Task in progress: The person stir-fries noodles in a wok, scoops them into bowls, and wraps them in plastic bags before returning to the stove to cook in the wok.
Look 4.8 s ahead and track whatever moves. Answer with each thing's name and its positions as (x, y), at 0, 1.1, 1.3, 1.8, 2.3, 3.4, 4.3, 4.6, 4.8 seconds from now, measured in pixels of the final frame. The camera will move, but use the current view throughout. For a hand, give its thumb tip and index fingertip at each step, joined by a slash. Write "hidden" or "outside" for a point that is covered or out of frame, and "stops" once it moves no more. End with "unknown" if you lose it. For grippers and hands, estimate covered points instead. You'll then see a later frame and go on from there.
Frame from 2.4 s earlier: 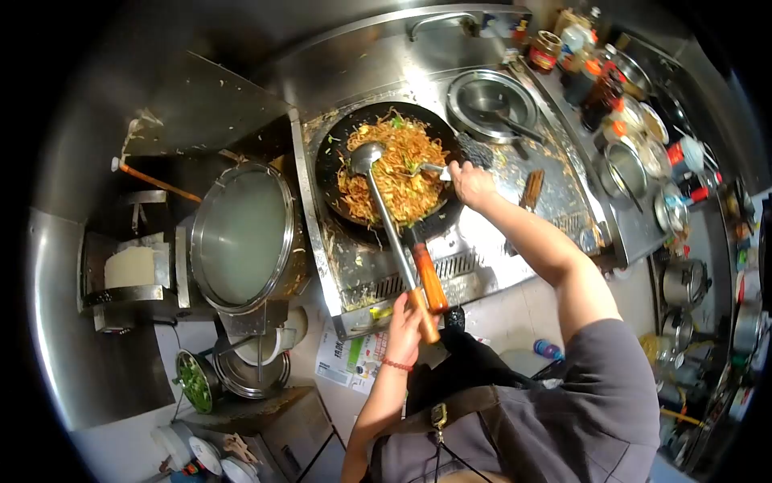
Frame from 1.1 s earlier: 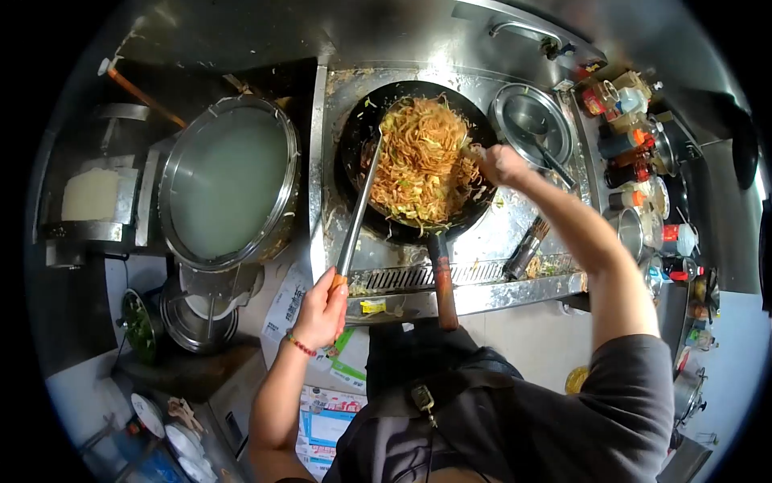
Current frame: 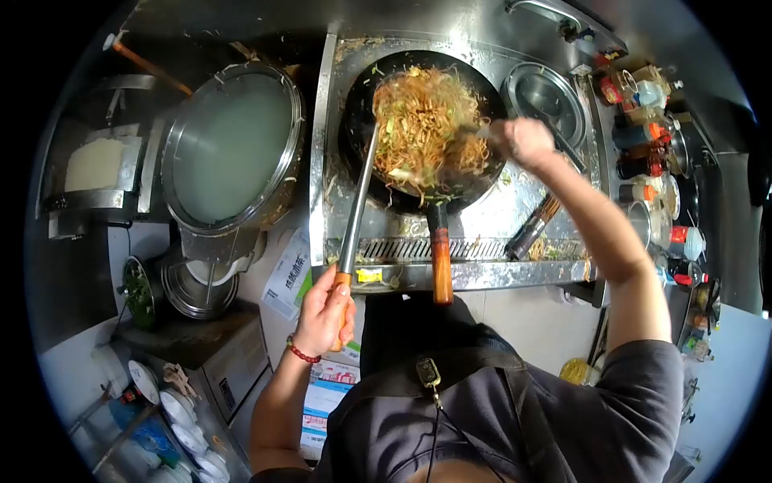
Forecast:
long steel ladle with wooden grip: (359, 205) (380, 166) (348, 164) (357, 176) (356, 179) (393, 206) (462, 176) (482, 180) (515, 188)
metal tongs: (475, 133) (476, 116) (501, 109) (485, 99) (510, 97) (584, 241) (572, 233) stops
small white cloth: (492, 130) (485, 114) (520, 110) (510, 107) (530, 107) (590, 260) (571, 246) (518, 308) (540, 305)
left hand: (345, 288)/(347, 263) (361, 234)/(356, 206) (319, 258)/(313, 228) (324, 278)/(318, 242) (322, 304)/(318, 265) (383, 346)/(395, 306) (517, 290)/(512, 258) (514, 280)/(513, 264) (465, 366)/(481, 344)
right hand: (496, 139)/(500, 137) (491, 111)/(499, 122) (521, 113)/(532, 121) (533, 111)/(527, 104) (535, 107)/(541, 105) (591, 250)/(591, 260) (572, 250)/(554, 257) (507, 308)/(503, 300) (525, 306)/(526, 304)

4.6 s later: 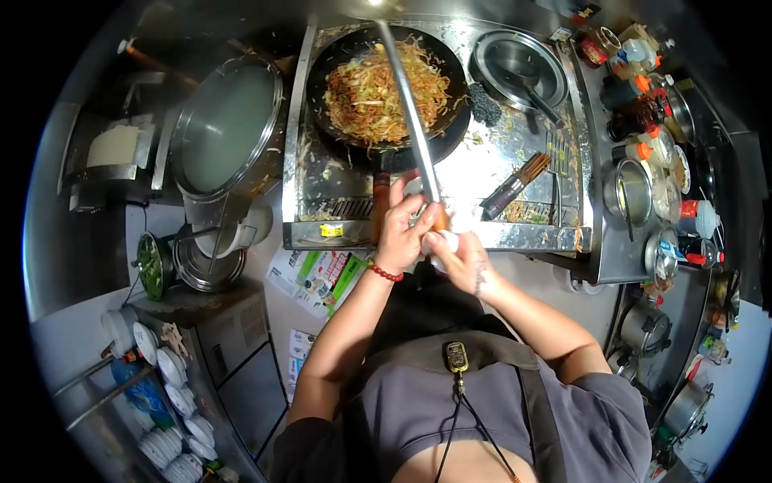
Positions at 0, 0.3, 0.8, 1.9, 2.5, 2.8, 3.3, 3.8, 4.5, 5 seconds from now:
black wok with wooden handle: (387, 97) (387, 97) (387, 97) (387, 91) (395, 89) (363, 111) (217, 322) (232, 411) (235, 408) (237, 406)
long steel ladle with wooden grip: (411, 121) (450, 127) (434, 135) (441, 133) (441, 133) (441, 133) (441, 133) (441, 133) (227, 412) (236, 439)
small white cloth: (445, 243) (478, 245) (462, 223) (417, 201) (414, 179) (383, 242) (269, 415) (266, 449) (243, 409) (242, 440)
stir-fried noodles: (386, 94) (386, 94) (386, 94) (382, 96) (391, 89) (357, 119) (219, 333) (235, 417) stops
left hand: (436, 209)/(438, 194) (388, 307)/(411, 288) (317, 318)/(322, 307) (400, 212)/(396, 216) (407, 222)/(407, 214) (382, 291)/(377, 265) (282, 438)/(285, 438) (274, 456)/(273, 452) (281, 454)/(282, 452) (285, 460)/(284, 457)
right hand: (427, 240)/(428, 234) (458, 244)/(464, 245) (463, 219)/(469, 207) (409, 200)/(420, 198) (405, 186)/(398, 194) (376, 255)/(364, 257) (276, 428)/(276, 421) (271, 461)/(274, 455) (253, 420)/(246, 405) (253, 452)/(254, 444)

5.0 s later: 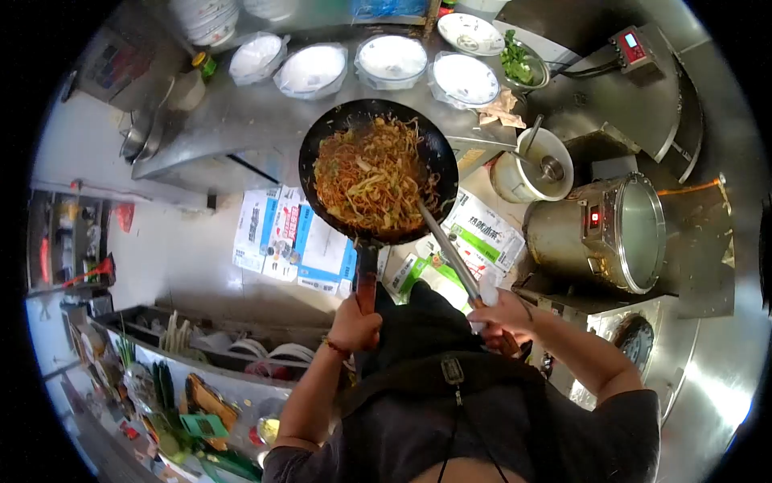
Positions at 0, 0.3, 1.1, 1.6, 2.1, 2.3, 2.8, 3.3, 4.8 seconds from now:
black wok with wooden handle: (379, 171) (358, 166) (364, 171) (366, 167) (362, 168) (362, 168) (347, 167) (335, 168) (295, 173)
long steel ladle with wooden grip: (449, 251) (416, 250) (443, 262) (494, 137) (514, 172) (436, 218) (430, 243) (437, 239) (354, 228)
small white cloth: (486, 293) (454, 310) (489, 355) (517, 195) (538, 260) (463, 283) (479, 311) (519, 337) (414, 277)
stir-fried noodles: (373, 176) (347, 169) (350, 171) (360, 174) (357, 175) (356, 175) (339, 172) (315, 170) (286, 179)
left hand: (374, 318)/(368, 308) (339, 311)/(337, 301) (336, 304)/(328, 299) (333, 302)/(330, 297) (329, 308)/(324, 299) (328, 312)/(326, 302) (315, 304)/(314, 298) (311, 300)/(310, 294) (281, 308)/(280, 302)
right hand: (468, 316)/(474, 312) (441, 323)/(441, 315) (471, 375)/(468, 358) (492, 214)/(496, 205) (522, 272)/(532, 248) (450, 303)/(455, 295) (459, 336)/(464, 327) (517, 361)/(499, 347) (405, 296)/(401, 287)

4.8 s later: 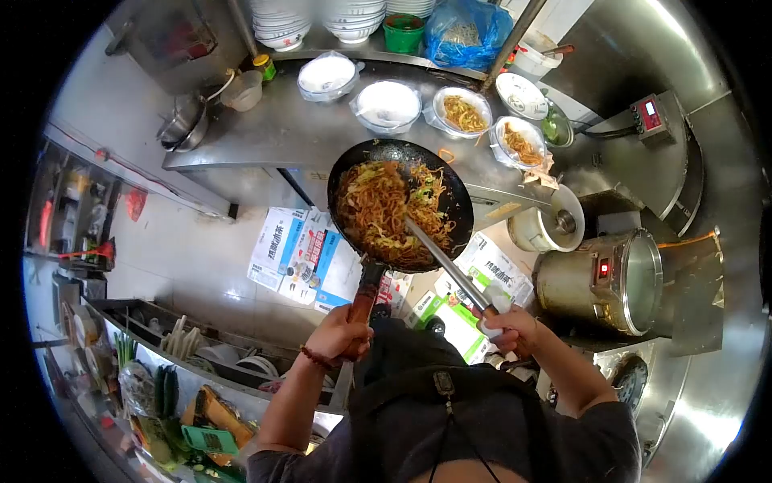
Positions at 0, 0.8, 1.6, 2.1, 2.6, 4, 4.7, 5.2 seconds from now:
black wok with wooden handle: (401, 205) (390, 209) (385, 204) (392, 204) (392, 206) (376, 197) (393, 198) (382, 198)
long steel ladle with wooden grip: (446, 263) (491, 190) (476, 247) (434, 279) (472, 281) (385, 89) (431, 253) (467, 186)
small white cloth: (496, 308) (552, 246) (512, 299) (481, 325) (535, 339) (418, 137) (491, 311) (548, 260)
stir-fried noodles: (391, 209) (385, 214) (381, 208) (377, 206) (384, 210) (369, 203) (377, 199) (376, 206)
left hand: (371, 329)/(365, 323) (362, 324)/(358, 320) (358, 324)/(357, 317) (366, 332)/(362, 321) (360, 325)/(359, 318) (350, 320)/(350, 315) (355, 321)/(352, 314) (348, 318)/(346, 314)
right hand: (489, 323)/(481, 316) (540, 268)/(529, 257) (503, 304)/(505, 307) (476, 339)/(469, 332) (531, 358)/(520, 348) (420, 148)/(423, 144) (488, 329)/(473, 320) (554, 272)/(527, 261)

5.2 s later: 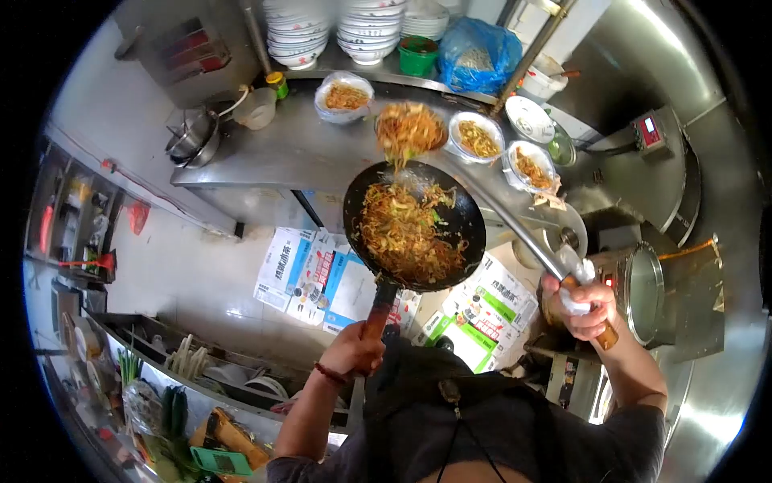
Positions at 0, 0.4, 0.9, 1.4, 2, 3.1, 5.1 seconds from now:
black wok with wooden handle: (414, 226) (408, 221) (416, 225) (477, 238) (490, 241) (484, 233) (454, 225)
long steel ladle with wooden grip: (504, 217) (376, 116) (496, 226) (525, 305) (582, 289) (483, 281) (534, 183)
small white cloth: (577, 284) (400, 144) (539, 283) (560, 359) (614, 353) (511, 338) (548, 241)
stir-fried noodles: (408, 233) (400, 228) (411, 228) (475, 239) (503, 246) (468, 236) (452, 232)
left hand: (382, 343)/(378, 339) (379, 345)/(378, 337) (402, 349)/(398, 336) (440, 351)/(438, 340) (451, 345)/(450, 334) (439, 342)/(438, 330) (414, 333)/(418, 324)
right hand: (582, 294)/(558, 285) (398, 164)/(401, 157) (524, 299)/(527, 295) (554, 376)/(544, 366) (617, 361)/(600, 350) (511, 341)/(515, 330) (554, 243)/(549, 240)

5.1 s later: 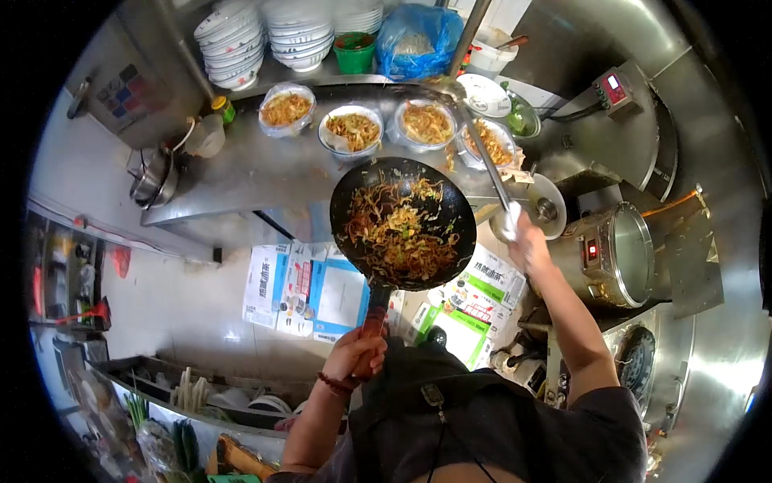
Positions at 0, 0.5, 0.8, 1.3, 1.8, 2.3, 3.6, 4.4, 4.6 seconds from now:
black wok with wooden handle: (403, 223) (406, 229) (387, 261) (354, 289) (362, 268) (333, 241) (346, 267) (351, 299) (352, 292)
long steel ladle with wooden grip: (487, 163) (480, 303) (442, 293) (434, 349) (415, 311) (403, 175) (400, 300) (422, 307) (427, 355)
small white cloth: (511, 221) (547, 338) (499, 339) (485, 372) (494, 359) (448, 217) (457, 346) (464, 331) (471, 383)
stir-fried noodles: (402, 231) (416, 234) (398, 277) (353, 288) (333, 265) (335, 245) (340, 278) (358, 305) (351, 290)
left hand: (378, 340)/(382, 330) (378, 346)/(375, 336) (369, 390)/(366, 377) (361, 361)/(357, 359) (348, 393)/(348, 376) (334, 366)/(330, 354) (331, 397)/(328, 380) (345, 393)/(340, 385) (348, 361)/(343, 359)
right hand: (518, 222)/(512, 220) (535, 343)/(530, 326) (500, 348)/(500, 329) (485, 385)/(481, 372) (495, 350)/(467, 351) (432, 227)/(437, 227) (469, 356)/(463, 335) (471, 344)/(464, 324) (472, 394)/(467, 378)

